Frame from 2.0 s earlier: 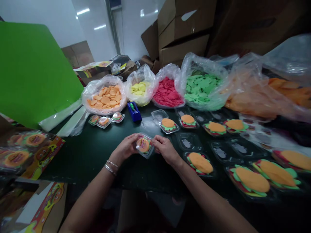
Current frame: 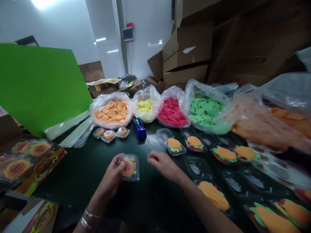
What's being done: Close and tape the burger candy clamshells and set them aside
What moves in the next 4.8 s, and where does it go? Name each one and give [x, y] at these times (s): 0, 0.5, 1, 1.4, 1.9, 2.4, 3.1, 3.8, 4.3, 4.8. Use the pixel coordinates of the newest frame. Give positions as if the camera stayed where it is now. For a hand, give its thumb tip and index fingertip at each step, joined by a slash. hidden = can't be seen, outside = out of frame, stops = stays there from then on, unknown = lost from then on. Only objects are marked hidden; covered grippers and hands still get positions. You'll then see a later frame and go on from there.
clear burger candy clamshell: [129, 168] [130, 169] [130, 169] [128, 165] [132, 170] [140, 183] [141, 180] [96, 152] stops
clear burger candy clamshell: [174, 145] [174, 145] [174, 145] [174, 145] [174, 145] [174, 145] [174, 145] [174, 145] [158, 159] [148, 174]
left hand: [128, 163]/[125, 156] [124, 161]/[124, 157] [125, 161]/[126, 158] [123, 160]/[124, 158] [132, 166]/[129, 159] [131, 171]/[141, 171] [136, 175]/[137, 166] [129, 143]/[131, 142] [157, 154]/[162, 154] [149, 166]/[152, 169]
right hand: [146, 159]/[147, 160] [140, 126]/[141, 127] [141, 132]/[141, 133] [139, 138]/[139, 142] [144, 173]/[147, 180] [146, 184]/[147, 186] [145, 182]/[148, 188] [172, 146]/[174, 139] [161, 173]/[159, 152] [147, 185]/[152, 164]

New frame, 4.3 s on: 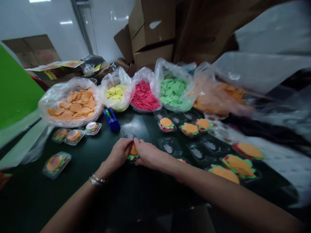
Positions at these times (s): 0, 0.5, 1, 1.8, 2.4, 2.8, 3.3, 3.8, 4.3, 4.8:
clear burger candy clamshell: [133, 150] [125, 169] [126, 167] [128, 171] [129, 170] [129, 169] [129, 169] [131, 170] [130, 169] [130, 167]
left hand: [132, 145]/[137, 144] [123, 162]/[128, 163] [124, 173]/[126, 156] [126, 170]/[129, 163] [127, 173]/[130, 163] [122, 176]/[122, 177] [115, 174]/[122, 169] [131, 176]/[134, 173] [124, 144]/[123, 136] [118, 162]/[129, 151]
right hand: [137, 164]/[134, 142] [124, 182]/[127, 158] [129, 176]/[128, 159] [131, 184]/[127, 162] [137, 173]/[132, 170] [137, 176]/[134, 165] [136, 176]/[135, 166] [140, 175]/[136, 167] [137, 182]/[136, 160] [131, 180]/[137, 153]

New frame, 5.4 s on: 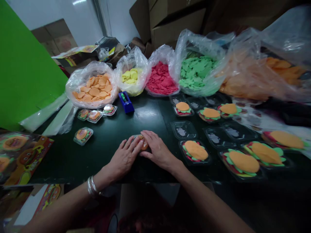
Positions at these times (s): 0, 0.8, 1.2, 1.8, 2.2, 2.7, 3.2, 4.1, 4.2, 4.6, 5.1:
clear burger candy clamshell: [140, 143] [142, 144] [141, 145] [144, 148] [140, 162] [143, 169] [142, 169] [150, 174] [151, 174] [150, 174] [144, 171]
left hand: [132, 155]/[144, 142] [136, 151]/[137, 135] [137, 137]/[134, 140] [138, 138]/[137, 139] [144, 171]/[140, 149] [145, 182]/[143, 158] [145, 182]/[142, 158] [152, 188]/[149, 163] [152, 189]/[149, 162] [153, 189]/[150, 162] [148, 188]/[143, 160]
right hand: [141, 154]/[141, 134] [142, 155]/[141, 136] [141, 154]/[140, 136] [143, 157]/[142, 138] [139, 176]/[138, 152] [151, 158]/[152, 164] [146, 159]/[152, 163] [159, 182]/[158, 198] [158, 184]/[161, 204] [155, 160]/[161, 170] [145, 156]/[157, 164]

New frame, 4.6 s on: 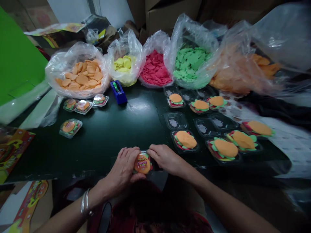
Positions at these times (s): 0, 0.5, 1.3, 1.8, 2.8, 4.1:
clear burger candy clamshell: [143, 163] [138, 161] [139, 158] [147, 162] [154, 177] [157, 175]
left hand: [146, 177]/[143, 152] [141, 176]/[136, 150] [126, 162]/[124, 152] [140, 170]/[137, 178] [145, 170]/[146, 165] [150, 166]/[147, 167]
right hand: [148, 150]/[154, 159] [139, 146]/[150, 153] [139, 160]/[139, 147] [147, 166]/[150, 149] [152, 186]/[155, 163] [155, 185]/[154, 155]

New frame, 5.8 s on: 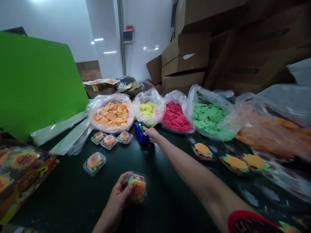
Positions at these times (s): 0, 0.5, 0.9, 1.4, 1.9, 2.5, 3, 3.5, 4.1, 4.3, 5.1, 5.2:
clear burger candy clamshell: [137, 188] [137, 188] [136, 186] [138, 197] [152, 205] [165, 226] [143, 201] [123, 173] stops
clear burger candy clamshell: [235, 216] [235, 216] [235, 216] [235, 216] [235, 216] [235, 216] [235, 216] [232, 215] [185, 206] [188, 207] [190, 207] [187, 207]
left hand: [134, 182]/[134, 173] [133, 184]/[133, 174] [132, 182]/[131, 173] [138, 189]/[137, 181] [152, 198]/[148, 186] [163, 213]/[161, 199] [153, 195]/[145, 183] unknown

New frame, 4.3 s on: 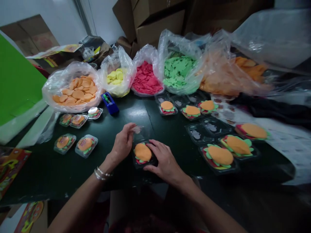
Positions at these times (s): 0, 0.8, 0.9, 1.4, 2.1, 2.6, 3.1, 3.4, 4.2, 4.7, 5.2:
clear burger candy clamshell: [143, 153] [144, 153] [143, 153] [143, 153] [143, 154] [144, 155] [144, 154] [145, 157] [144, 156] [134, 156] [138, 156]
left hand: [133, 134]/[136, 125] [141, 163]/[145, 150] [142, 164]/[140, 144] [141, 167]/[140, 146] [141, 145]/[134, 145] [141, 143]/[138, 144] [142, 145]/[141, 147] [147, 155]/[142, 147] [143, 154]/[138, 148] [132, 153]/[130, 146] [138, 163]/[140, 143]
right hand: [145, 166]/[146, 144] [145, 165]/[141, 142] [145, 166]/[141, 142] [145, 167]/[143, 143] [144, 166]/[143, 144] [146, 165]/[144, 143] [145, 164]/[144, 143] [145, 165]/[144, 146] [147, 145]/[153, 150] [139, 143]/[145, 150] [141, 143]/[148, 151]

